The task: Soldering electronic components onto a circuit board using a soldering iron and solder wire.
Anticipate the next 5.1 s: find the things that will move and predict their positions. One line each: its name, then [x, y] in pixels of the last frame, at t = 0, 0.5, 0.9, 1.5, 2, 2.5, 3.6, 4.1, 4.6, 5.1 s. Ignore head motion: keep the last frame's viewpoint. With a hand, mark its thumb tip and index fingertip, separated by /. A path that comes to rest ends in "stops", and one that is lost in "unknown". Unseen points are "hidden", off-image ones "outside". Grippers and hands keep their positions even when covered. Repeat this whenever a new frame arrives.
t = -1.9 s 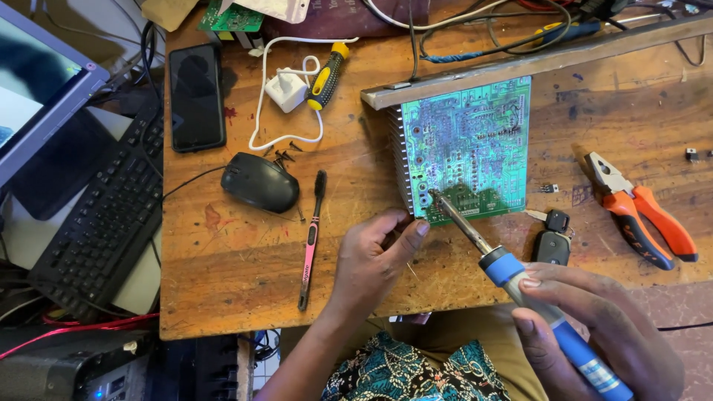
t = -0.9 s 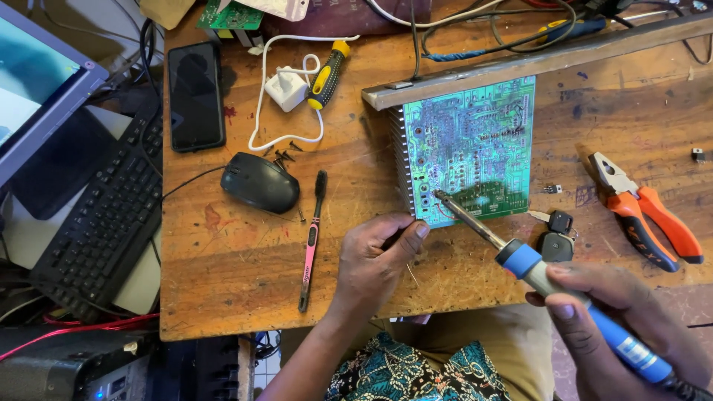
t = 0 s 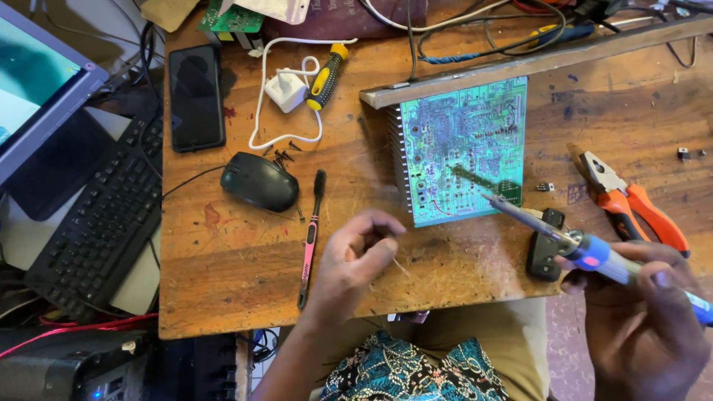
blue and grey soldering iron: [594, 255] [534, 241] [528, 243] [531, 241] [528, 242] [529, 242] [535, 245] [531, 241] stops
thin piece of solder wire: [398, 264] [402, 196] [404, 194] [408, 193] [408, 192] [408, 193] [397, 239] [390, 245] [405, 199] [409, 193]
left hand: [395, 243]/[402, 236] [399, 201]/[396, 193] [400, 194]/[393, 188] [405, 195]/[400, 189] [406, 195]/[401, 189] [404, 197]/[397, 191] [393, 236]/[394, 230] [386, 250]/[397, 241] [399, 203]/[400, 199] [400, 196]/[402, 192]
right hand: [646, 273]/[609, 254] [585, 254]/[558, 241] [579, 254]/[553, 241] [583, 253]/[554, 241] [580, 253]/[552, 241] [581, 256]/[556, 243] [587, 256]/[558, 243] [584, 252]/[556, 241] [575, 253]/[549, 243] [576, 252]/[546, 241]

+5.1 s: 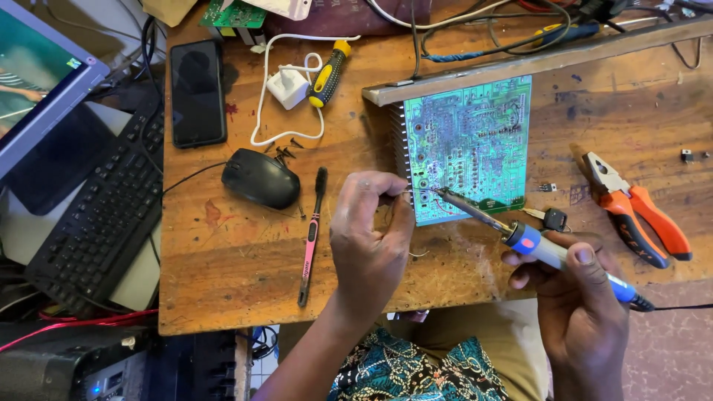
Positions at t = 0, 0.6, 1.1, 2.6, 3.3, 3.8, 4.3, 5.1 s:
blue and grey soldering iron: [530, 243] [533, 243] [534, 243] [535, 246] [569, 243] [544, 250] [547, 256] [542, 256]
thin piece of solder wire: [413, 190] [417, 193] [421, 189] [398, 225] [398, 228] [397, 229] [398, 231] [396, 225]
left hand: [404, 194]/[406, 189] [408, 195]/[411, 192] [409, 195]/[414, 192] [388, 231]/[398, 221] [392, 228]/[395, 229] [388, 230]/[393, 231] [390, 232]/[395, 232] [389, 227]/[391, 225]
right hand: [580, 253]/[550, 241] [582, 252]/[551, 242] [586, 253]/[555, 243] [585, 257]/[562, 249] [624, 257]/[594, 245] [598, 262]/[571, 252] [607, 268]/[580, 255] [602, 278]/[583, 258]

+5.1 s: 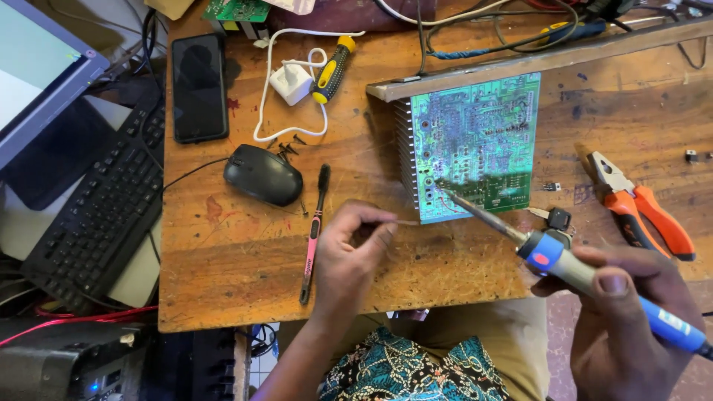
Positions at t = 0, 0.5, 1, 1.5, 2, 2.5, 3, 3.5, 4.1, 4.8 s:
blue and grey soldering iron: [548, 255] [535, 246] [536, 248] [535, 248] [519, 260] [536, 253] [529, 251] [527, 251] [528, 249] [523, 253]
thin piece of solder wire: [400, 223] [410, 199] [406, 215] [402, 216] [403, 217] [417, 187] [421, 186] [421, 185] [424, 186] [427, 189]
left hand: [393, 224]/[395, 222] [404, 204]/[406, 204] [400, 211]/[403, 214] [396, 213]/[400, 213] [394, 214]/[396, 215] [410, 192]/[410, 186] [416, 190]/[414, 180] [415, 190]/[416, 180] [419, 191]/[417, 180] [422, 192]/[421, 184]
right hand: [610, 277]/[589, 257] [592, 256]/[564, 246] [594, 263]/[569, 249] [588, 263]/[566, 251] [558, 285]/[558, 268] [587, 276]/[571, 259] [579, 267]/[562, 254] [579, 265]/[558, 253] [582, 264]/[558, 252] [568, 277]/[560, 256]

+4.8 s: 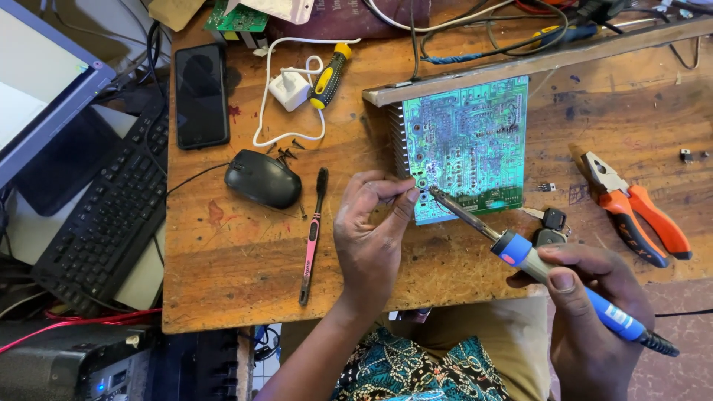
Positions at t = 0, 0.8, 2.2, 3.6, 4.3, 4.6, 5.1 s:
blue and grey soldering iron: [517, 252] [564, 254] [571, 255] [565, 256] [529, 234] stops
thin piece of solder wire: [421, 189] [401, 218] [437, 198] [433, 196] stops
left hand: [415, 193]/[415, 185] [396, 225]/[400, 211] [432, 198]/[429, 201] [428, 197]/[431, 189] stops
right hand: [560, 274]/[553, 254] [627, 269]/[591, 253] [635, 267]/[595, 252] [624, 266]/[589, 253] [581, 242]/[553, 232] [577, 243]/[551, 231] [575, 247]/[552, 235]

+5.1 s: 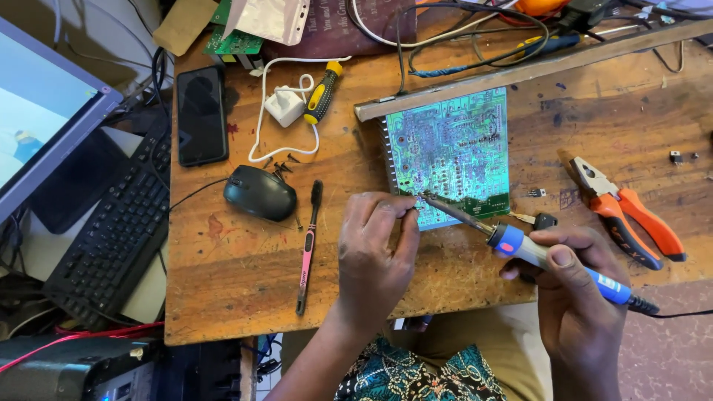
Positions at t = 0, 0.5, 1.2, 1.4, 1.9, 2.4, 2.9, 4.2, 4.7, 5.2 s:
blue and grey soldering iron: [513, 243] [513, 245] [511, 246] [511, 245] [510, 244] [550, 236] [563, 240] [510, 267] [502, 265] [509, 270]
thin piece of solder wire: [418, 206] [420, 205] [420, 205] [420, 205] [421, 206] hidden hidden [398, 297] stops
left hand: [414, 211]/[414, 200] [415, 210]/[415, 201] [415, 210]/[415, 203] [415, 210]/[415, 201] [416, 210]/[416, 200] [416, 212]/[418, 203] [416, 215]/[416, 207] [381, 285]/[391, 275] [383, 284]/[387, 272] [397, 340]/[395, 301]
right hand: [560, 252]/[539, 241] [556, 261]/[540, 245] [551, 264]/[539, 248] [551, 263]/[539, 248] [543, 270]/[536, 248] [597, 253]/[570, 235] [614, 249]/[581, 236] [553, 271]/[525, 258] [547, 271]/[518, 257] [523, 294]/[525, 269]

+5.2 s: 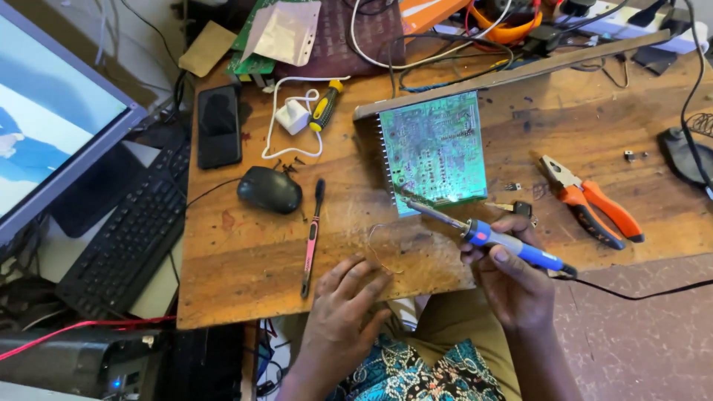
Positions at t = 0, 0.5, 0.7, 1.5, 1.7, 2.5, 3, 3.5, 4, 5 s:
blue and grey soldering iron: [482, 235] [508, 226] [506, 199] [487, 205] [483, 210] [480, 210] stops
thin piece of solder wire: [372, 238] [372, 238] [372, 238] [398, 236] [371, 219] [383, 164] [386, 158] [388, 159] [378, 167] [377, 206]
left hand: [389, 309]/[387, 274] [394, 301]/[394, 289] [394, 300]/[394, 286] [395, 243]/[391, 248] [373, 235]/[374, 244] [380, 172]/[383, 180] [383, 170]/[385, 180] [384, 171]/[386, 180] [370, 187]/[375, 192] [378, 220]/[380, 224]
right hand: [495, 254]/[496, 233] [531, 235]/[522, 221] [527, 207]/[522, 196] [505, 217]/[503, 202] [497, 224]/[501, 210] [495, 226]/[499, 212] stops

